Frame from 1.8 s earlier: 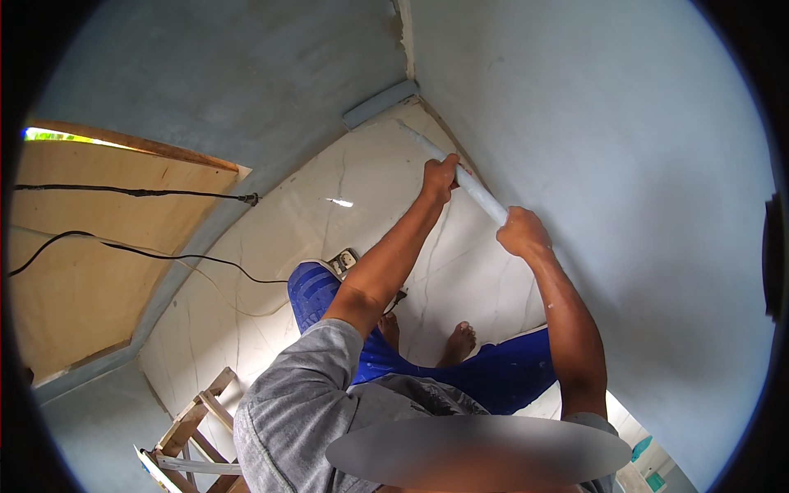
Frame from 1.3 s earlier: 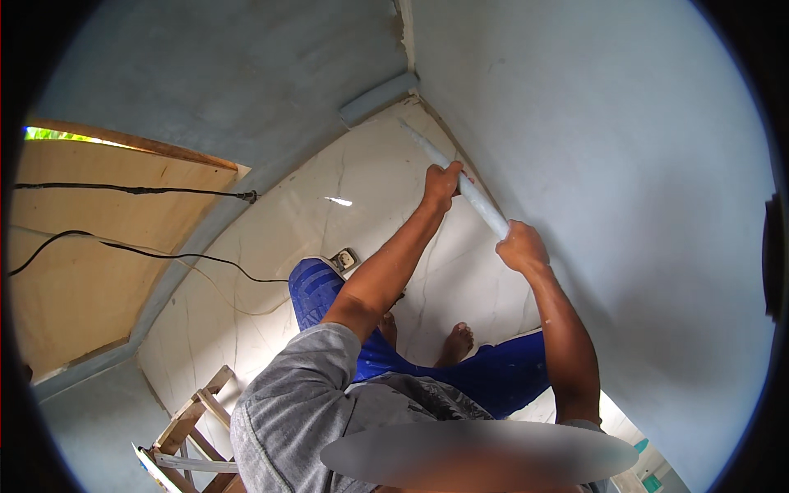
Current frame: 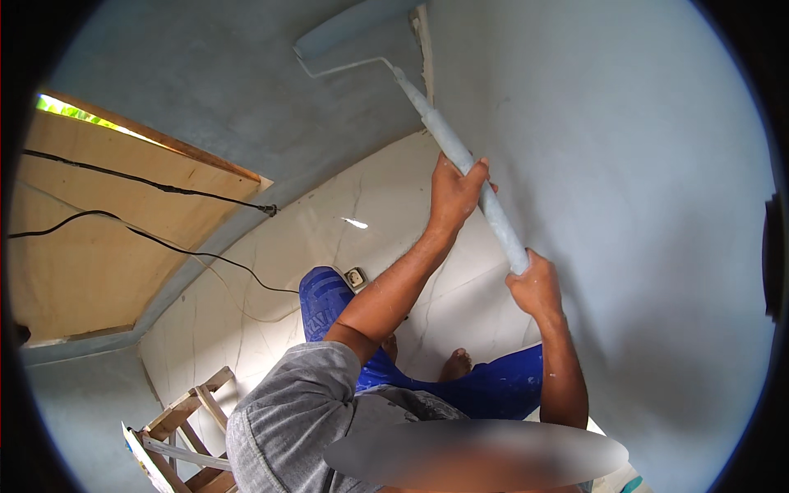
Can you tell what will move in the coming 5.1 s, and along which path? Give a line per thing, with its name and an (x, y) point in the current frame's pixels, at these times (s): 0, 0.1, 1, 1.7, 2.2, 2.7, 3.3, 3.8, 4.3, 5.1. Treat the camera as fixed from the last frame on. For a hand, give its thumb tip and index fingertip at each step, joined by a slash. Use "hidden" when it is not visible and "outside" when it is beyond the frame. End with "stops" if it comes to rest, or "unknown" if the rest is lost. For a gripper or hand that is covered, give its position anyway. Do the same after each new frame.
paint roller with extension handle: (422, 106) (426, 119) (412, 77) (392, 7) outside hidden outside (413, 97) (430, 163) (431, 197)
left hand: (484, 162)/(471, 159) (481, 169)/(469, 166) (471, 139)/(455, 134) (460, 71)/(440, 69) outside unknown
right hand: (516, 273)/(521, 263) (510, 275)/(515, 268) (488, 245)/(493, 237) (479, 198)/(483, 190) (462, 124)/(464, 117) (430, 14)/(435, 14) (449, 150)/(453, 140) (455, 224)/(458, 220) (474, 271)/(478, 268) (480, 285)/(482, 279)

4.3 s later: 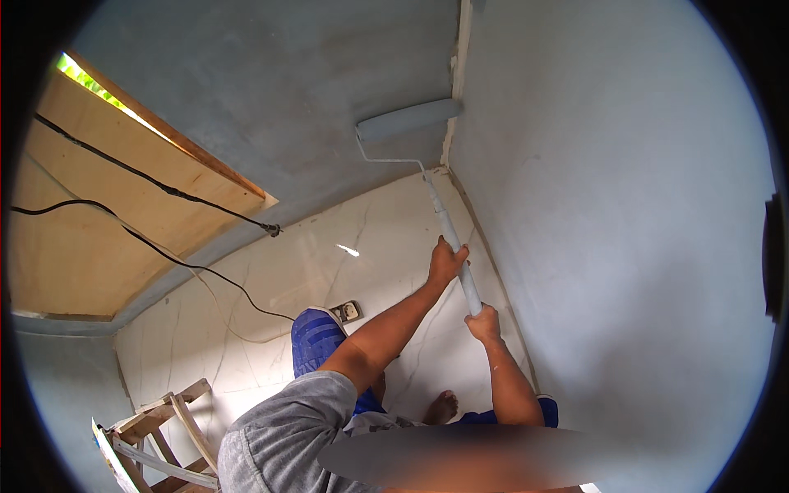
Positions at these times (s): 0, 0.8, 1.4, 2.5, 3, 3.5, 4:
paint roller with extension handle: (438, 203) (434, 237) (436, 232) hidden outside outside outside
left hand: (467, 245)/(453, 244) (456, 261)/(453, 268) (463, 261)/(457, 263) outside (462, 23)/(436, 18) outside outside
right hand: (469, 316)/(473, 313) (474, 330)/(476, 324) (478, 336)/(483, 330) (453, 58)/(462, 58) (448, 152)/(452, 149) (439, 108)/(445, 104) (437, 105)/(445, 101)

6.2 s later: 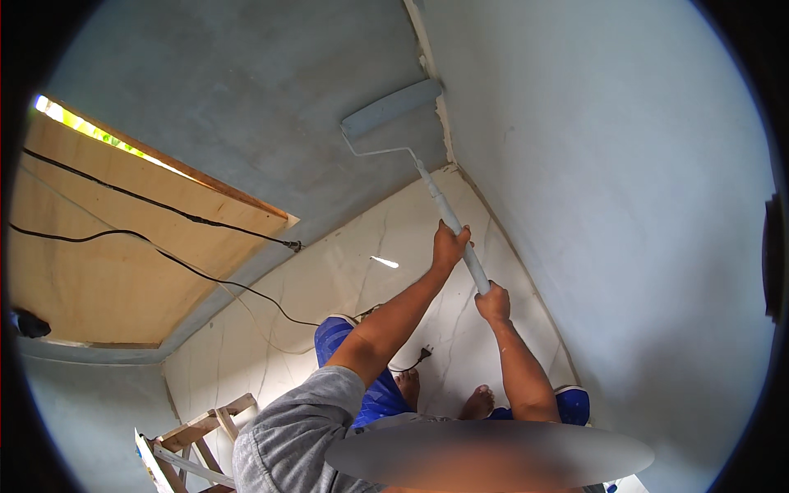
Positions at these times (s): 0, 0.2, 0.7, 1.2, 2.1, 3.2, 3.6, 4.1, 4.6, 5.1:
paint roller with extension handle: (434, 190) (434, 189) (438, 183) (432, 158) (402, 95) (443, 237) (382, 142) (349, 104) hidden hidden
left hand: (468, 226)/(456, 226) (469, 224)/(457, 224) (477, 218)/(466, 217) (476, 202)/(466, 201) (456, 144)/(443, 139) (470, 261)/(465, 264) (422, 191)/(411, 190) (388, 160)/(380, 154) unknown
right hand: (481, 294)/(484, 289) (483, 295)/(486, 291) (498, 295)/(504, 290) (498, 283)/(502, 277) (481, 243)/(486, 238) (488, 326)/(494, 319) (442, 275)/(451, 266) (415, 260)/(428, 234) (267, 16)/(315, 28) (304, 49)/(383, 69)

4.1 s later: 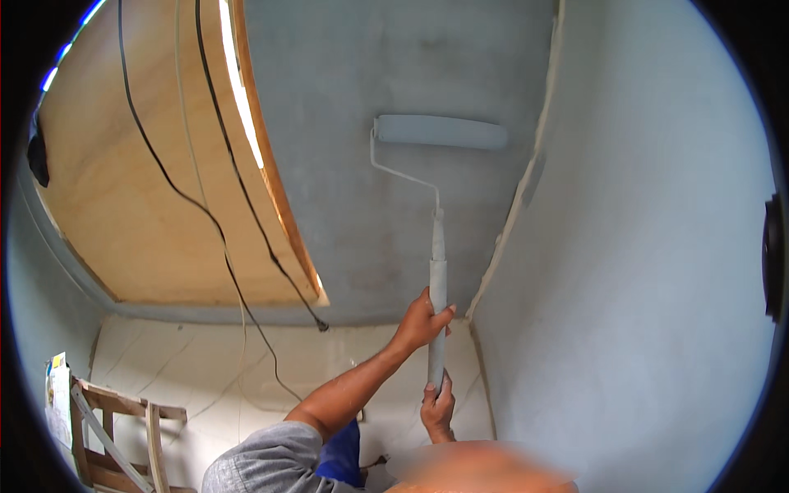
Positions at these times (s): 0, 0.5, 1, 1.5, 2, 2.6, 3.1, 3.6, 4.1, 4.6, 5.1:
paint roller with extension handle: (439, 246) (470, 11) (486, 54) (505, 64) outside (530, 131) outside (523, 125) outside (495, 244) (516, 0)
left hand: (453, 306)/(445, 297) (505, 54)/(487, 54) (535, 104)/(506, 101) (561, 115)/(525, 118) outside (604, 190)/(574, 200) unknown
right hand: (426, 384)/(442, 368) (476, 185)/(485, 207) (511, 255)/(524, 279) (553, 277)/(547, 310) (593, 7)/(608, 61) (604, 406)/(595, 422) (574, 17)/(586, 62) (577, 390)/(572, 405) (588, 125)/(586, 177) (562, 451)/(563, 473) (626, 177)/(616, 235)

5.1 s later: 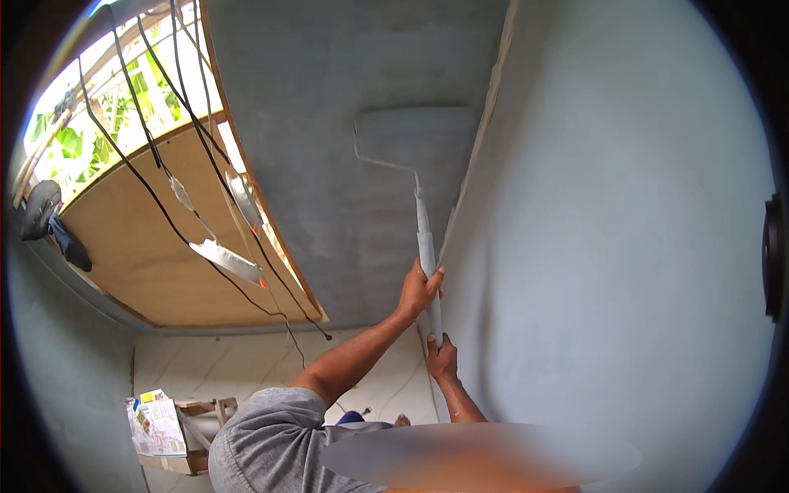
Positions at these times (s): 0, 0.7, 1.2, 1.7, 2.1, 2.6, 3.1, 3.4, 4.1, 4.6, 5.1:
paint roller with extension handle: (424, 228) (434, 55) (423, 37) outside outside (442, 60) outside outside (389, 280) (389, 390) outside
left hand: (442, 267)/(432, 268) (455, 105)/(441, 104) (418, 130)/(392, 116) (362, 383)/(354, 378) (323, 413)/(312, 417) (335, 398)/(328, 397) (332, 406)/(322, 408) (338, 414)/(328, 417) (385, 305)/(385, 298) (388, 401)/(386, 399) (329, 406)/(333, 400)
right hand: (429, 335)/(434, 340) (431, 206)/(431, 223) (409, 192)/(423, 194) outside (441, 139)/(449, 147) (441, 219)/(451, 221) outside (408, 98)/(419, 118) (396, 380)/(405, 382) (371, 461)/(383, 464) outside

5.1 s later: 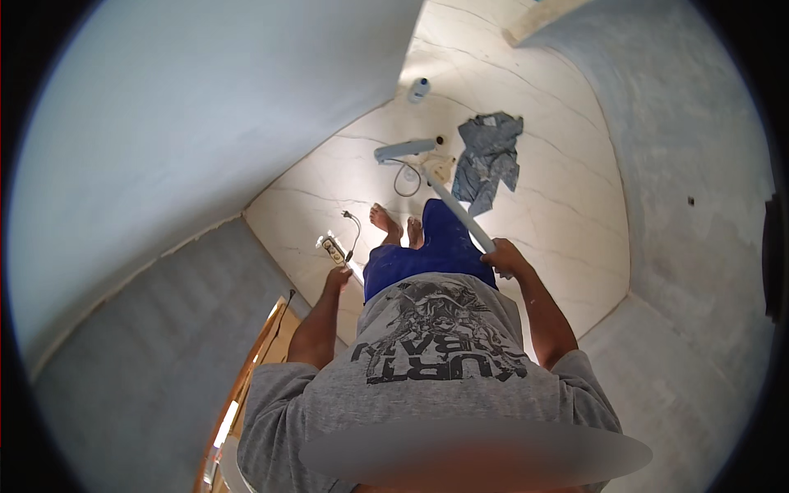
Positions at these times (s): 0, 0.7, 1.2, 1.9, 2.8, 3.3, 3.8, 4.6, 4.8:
paint roller with extension handle: (435, 184) (554, 154) (551, 38) outside outside outside outside outside outside
left hand: (352, 268)/(347, 264) (388, 141)/(377, 144) (451, 102)/(449, 113) outside (442, 48)/(437, 58) (393, 18)/(383, 30) outside outside outside
right hand: (482, 259)/(490, 254) (550, 204)/(552, 209) (567, 80)/(568, 84) outside outside outside outside outside outside

